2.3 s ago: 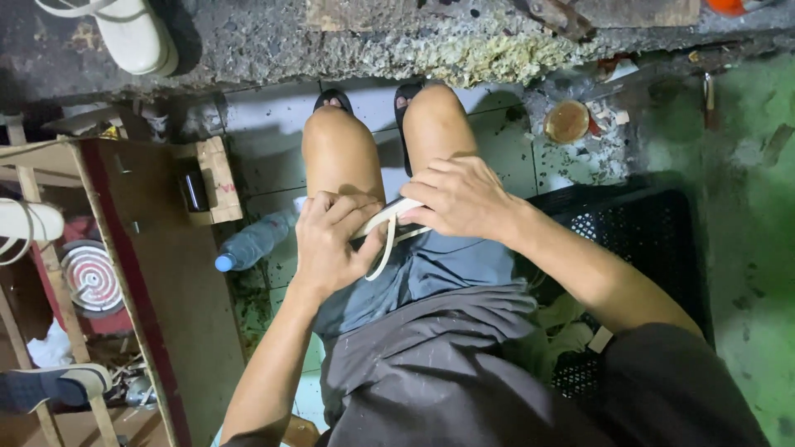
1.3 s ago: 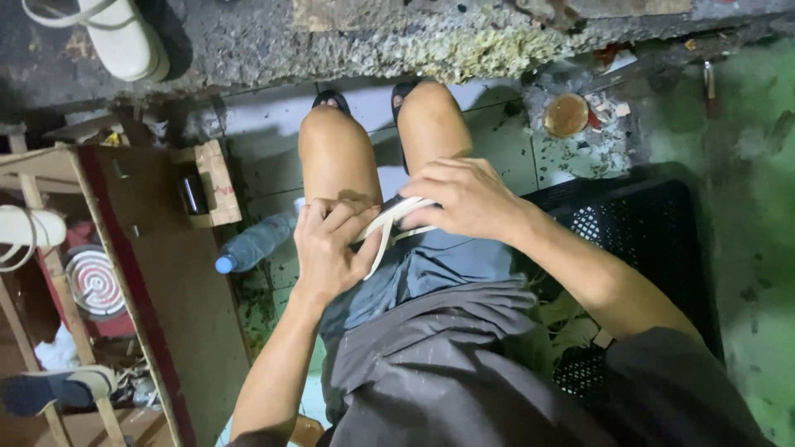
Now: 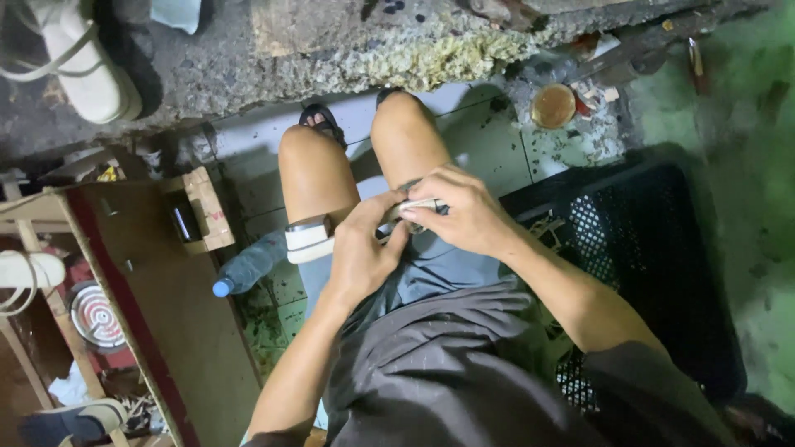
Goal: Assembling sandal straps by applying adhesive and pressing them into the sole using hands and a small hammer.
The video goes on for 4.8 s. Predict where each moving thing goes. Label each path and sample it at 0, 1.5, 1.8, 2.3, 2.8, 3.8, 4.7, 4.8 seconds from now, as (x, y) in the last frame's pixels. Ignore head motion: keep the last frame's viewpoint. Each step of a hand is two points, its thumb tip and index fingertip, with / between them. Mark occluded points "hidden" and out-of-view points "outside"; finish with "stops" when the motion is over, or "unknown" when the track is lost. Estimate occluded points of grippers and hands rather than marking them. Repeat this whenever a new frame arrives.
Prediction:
cream strappy sandal with black sole: (368, 225) (382, 223) (385, 222) (386, 217) (438, 254) (382, 276) (363, 260) (356, 264)
left hand: (405, 221)/(402, 190) (428, 221)/(420, 200) (434, 217)/(431, 202) (428, 211)/(427, 200) (454, 245)/(435, 230) (372, 275)/(353, 265) (346, 256)/(326, 236) (359, 262)/(325, 230)
right hand: (405, 214)/(405, 195) (434, 216)/(420, 199) (441, 209)/(431, 202) (436, 205)/(430, 193) (450, 236)/(449, 229) (362, 293)/(352, 260) (333, 256)/(335, 239) (329, 247)/(330, 242)

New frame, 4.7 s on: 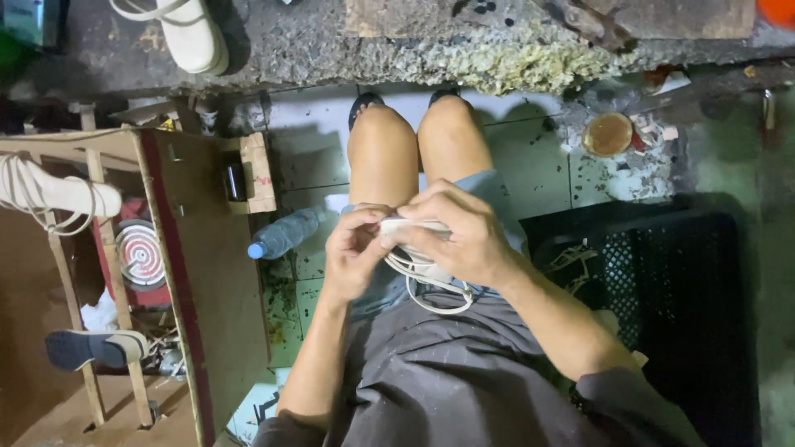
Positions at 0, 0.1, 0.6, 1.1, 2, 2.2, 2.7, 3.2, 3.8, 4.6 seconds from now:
cream strappy sandal with black sole: (416, 242) (409, 244) (386, 241) (373, 243) (403, 240) (404, 237) (412, 230) (411, 235) (409, 234) (417, 224)
left hand: (395, 237)/(382, 213) (407, 244)/(383, 207) (392, 245)/(354, 218) (380, 245)/(337, 220) (359, 241)/(355, 223) (368, 242)/(370, 220) (367, 240)/(366, 223) (366, 241)/(368, 224) (363, 239)/(370, 228) (393, 242)/(377, 219)
right hand: (393, 231)/(399, 215) (390, 221)/(393, 217) (357, 235)/(363, 218) (350, 235)/(354, 221) (392, 248)/(378, 213) (386, 247)/(380, 212) (396, 237)/(393, 209) (397, 245)/(382, 219) (379, 230)/(383, 229) (400, 238)/(401, 211)

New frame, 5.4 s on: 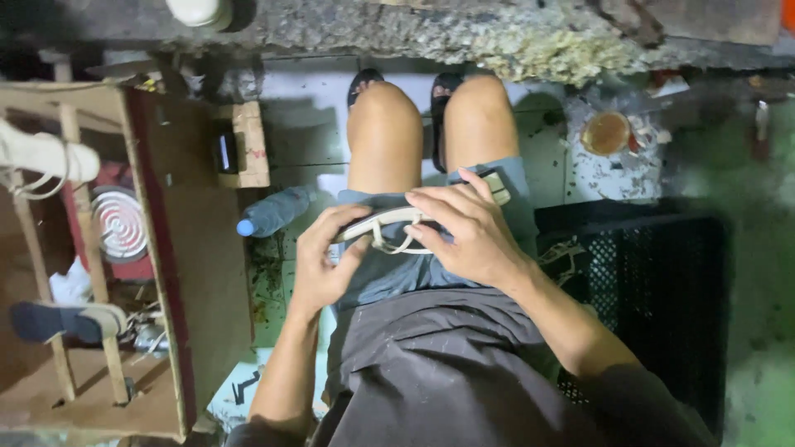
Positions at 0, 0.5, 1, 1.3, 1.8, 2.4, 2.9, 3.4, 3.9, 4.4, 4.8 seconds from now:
cream strappy sandal with black sole: (416, 216) (416, 216) (422, 211) (442, 203) (447, 207) (448, 205) (447, 208) (445, 212) (439, 210) (443, 215) (450, 215)
left hand: (371, 234)/(370, 212) (373, 228)/(375, 218) (378, 223)/(379, 215) (432, 227)/(417, 196) (446, 220)/(432, 198) (445, 216)/(433, 197) (476, 216)/(467, 195) (471, 212)/(462, 201) (496, 234)/(474, 206) (477, 229)/(474, 209) (482, 228)/(476, 207)
right hand: (409, 226)/(405, 199) (384, 223)/(374, 214) (415, 239)/(401, 196) (439, 216)/(436, 182) (457, 209)/(446, 196) (451, 223)/(459, 193) (475, 218)/(471, 194) (477, 214)/(471, 197) (475, 220)/(472, 206) (492, 217)/(479, 205) (498, 202)/(491, 173)

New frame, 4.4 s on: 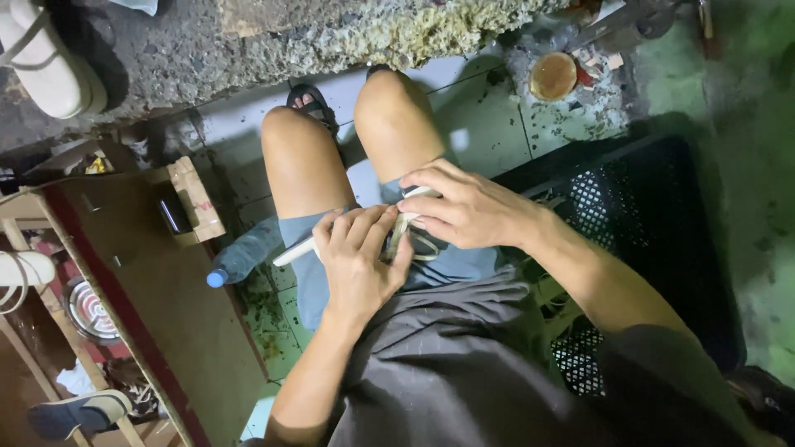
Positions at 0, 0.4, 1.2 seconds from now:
cream strappy sandal with black sole: (366, 227) (374, 225) (390, 226)
left hand: (407, 231)/(396, 212) (410, 229)/(398, 210) (419, 243)/(381, 206)
right hand: (417, 215)/(399, 208) (418, 199)/(403, 172) (394, 260)/(387, 230)

